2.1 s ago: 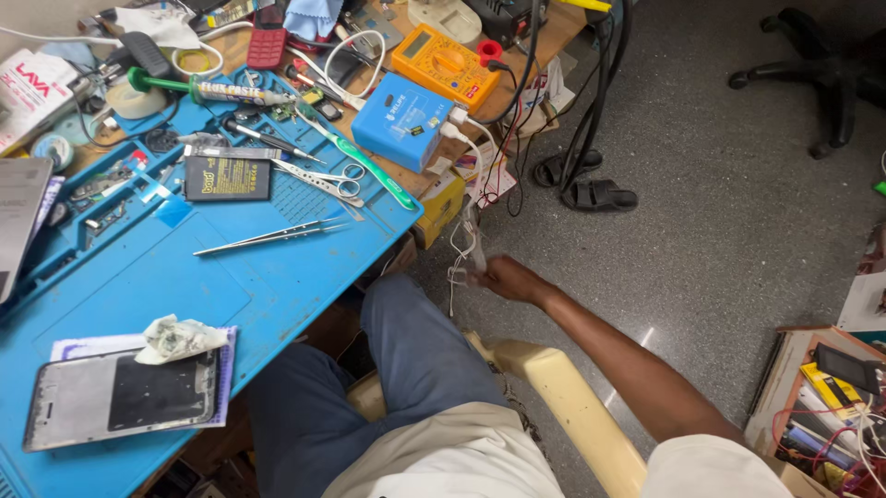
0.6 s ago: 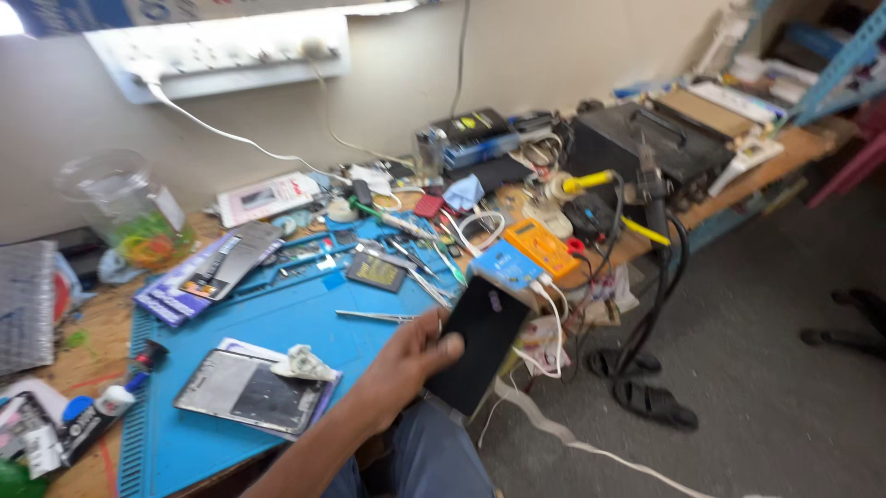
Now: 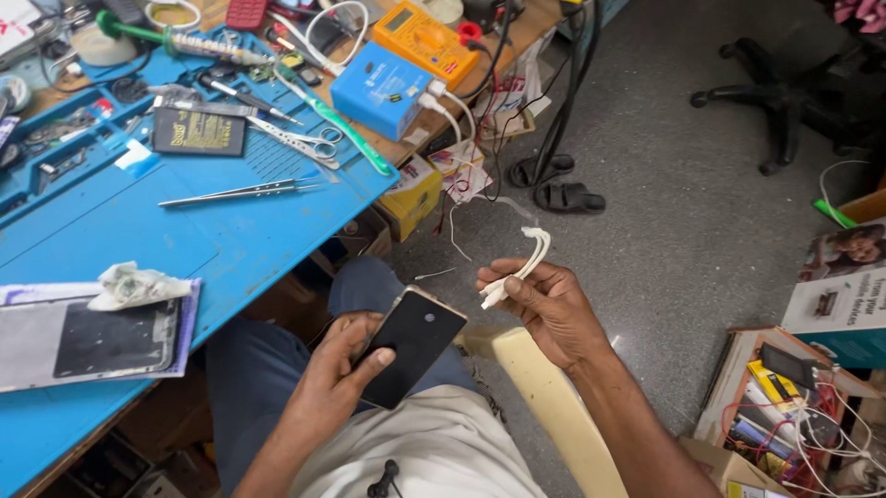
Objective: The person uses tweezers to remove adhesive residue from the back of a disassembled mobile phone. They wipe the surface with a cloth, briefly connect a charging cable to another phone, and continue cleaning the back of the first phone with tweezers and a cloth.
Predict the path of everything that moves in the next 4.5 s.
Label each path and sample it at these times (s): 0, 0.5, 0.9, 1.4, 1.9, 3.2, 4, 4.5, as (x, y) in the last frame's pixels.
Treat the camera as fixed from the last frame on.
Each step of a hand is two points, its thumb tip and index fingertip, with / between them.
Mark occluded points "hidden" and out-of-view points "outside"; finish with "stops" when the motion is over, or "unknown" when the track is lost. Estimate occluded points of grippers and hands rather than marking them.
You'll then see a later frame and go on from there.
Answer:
black smartphone: (407, 346) (420, 351) (424, 343) (431, 338) (294, 259) (314, 35) outside outside
white charging cable: (526, 266) (513, 266) (509, 267) (515, 266) (370, 324) (383, 122) (357, 77) (357, 77)
disassembled phone frame: (76, 339) (76, 339) (76, 339) (76, 339) (76, 339) (76, 339) (102, 342) (125, 337)
left hand: (392, 352)/(388, 332) (407, 359)/(401, 346) (412, 354)/(407, 337) (416, 354)/(408, 336) (261, 264)/(296, 222) outside (79, 399)/(22, 312) (98, 401)/(66, 308)
right hand: (513, 283)/(501, 271) (491, 284)/(486, 265) (486, 301)/(485, 285) (496, 312)/(496, 300) (506, 288)/(506, 253) (357, 37)/(354, 45) (158, 293)/(124, 265) (151, 289)/(154, 279)

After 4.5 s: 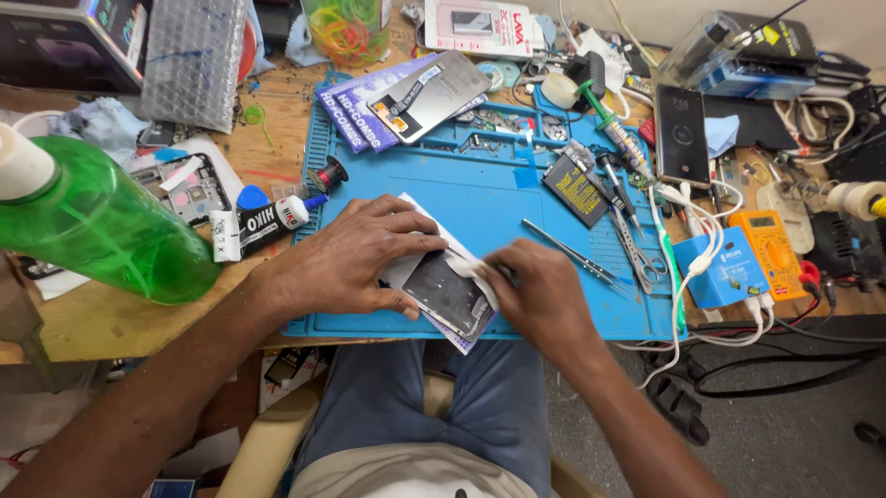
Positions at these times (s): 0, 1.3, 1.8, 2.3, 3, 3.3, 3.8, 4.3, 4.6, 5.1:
crumpled white cloth: (473, 271) (542, 317) (487, 298) (475, 272) (473, 138) stops
metal tweezers: (573, 255) (573, 255) (573, 255) (573, 255) (562, 241) (603, 238) (605, 266) (587, 295) (561, 314) (543, 304)
left hand: (413, 324)/(443, 244) (424, 318)/(439, 240) (428, 327)/(438, 249) (427, 332)/(438, 250) (429, 340)/(440, 252) (429, 337)/(442, 246) (446, 331)/(475, 251) (448, 329)/(477, 255) (453, 328)/(475, 256) (455, 325)/(470, 254)
right hand: (481, 269)/(485, 262) (553, 311)/(554, 295) (486, 280)/(497, 287) (482, 269)/(495, 279) (570, 258)/(565, 234) (600, 239)/(598, 222) (558, 264)/(584, 251) (535, 279)/(556, 272) (511, 289)/(525, 283) (494, 277)/(502, 270)

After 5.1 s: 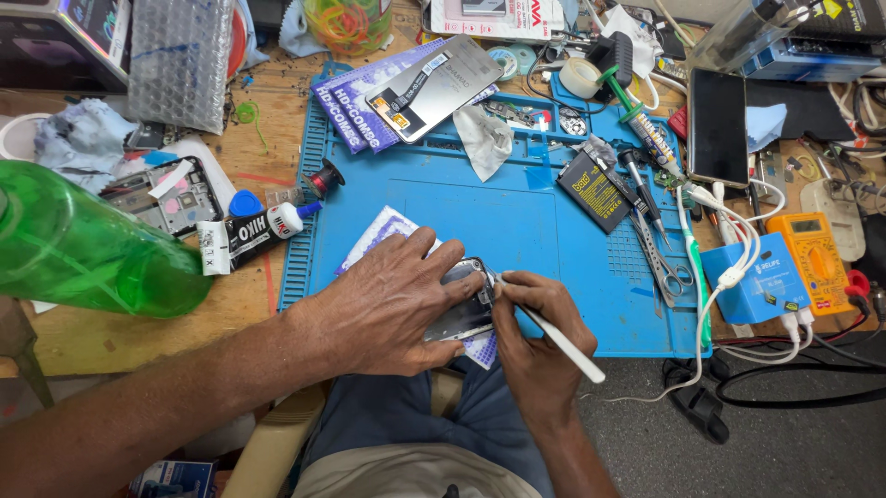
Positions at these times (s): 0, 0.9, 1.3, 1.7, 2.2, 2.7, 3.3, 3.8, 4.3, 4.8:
disassembled phone frame: (433, 304) (433, 316) (432, 316) (428, 313) (405, 318) (413, 324) (408, 330) (420, 324) stops
metal tweezers: (551, 333) (560, 322) (552, 328) (538, 327) (475, 351) (507, 314) (496, 303) (514, 308) (468, 361) (450, 396)
left hand: (453, 355)/(473, 276) (452, 359)/(466, 284) (452, 357)/(461, 285) (453, 355)/(459, 284) (396, 379)/(394, 296) (398, 388)/(394, 302) (407, 389)/(395, 304) (393, 397)/(380, 311) (398, 390)/(355, 296) (394, 390)/(350, 293)
right hand: (498, 301)/(508, 296) (497, 287)/(504, 282) (493, 288)/(501, 285) (485, 286)/(492, 284) (451, 297)/(455, 290) (440, 288)/(444, 284) (444, 290)/(452, 287) (450, 290)/(456, 287) (415, 312)/(418, 307) (405, 344)/(407, 341)

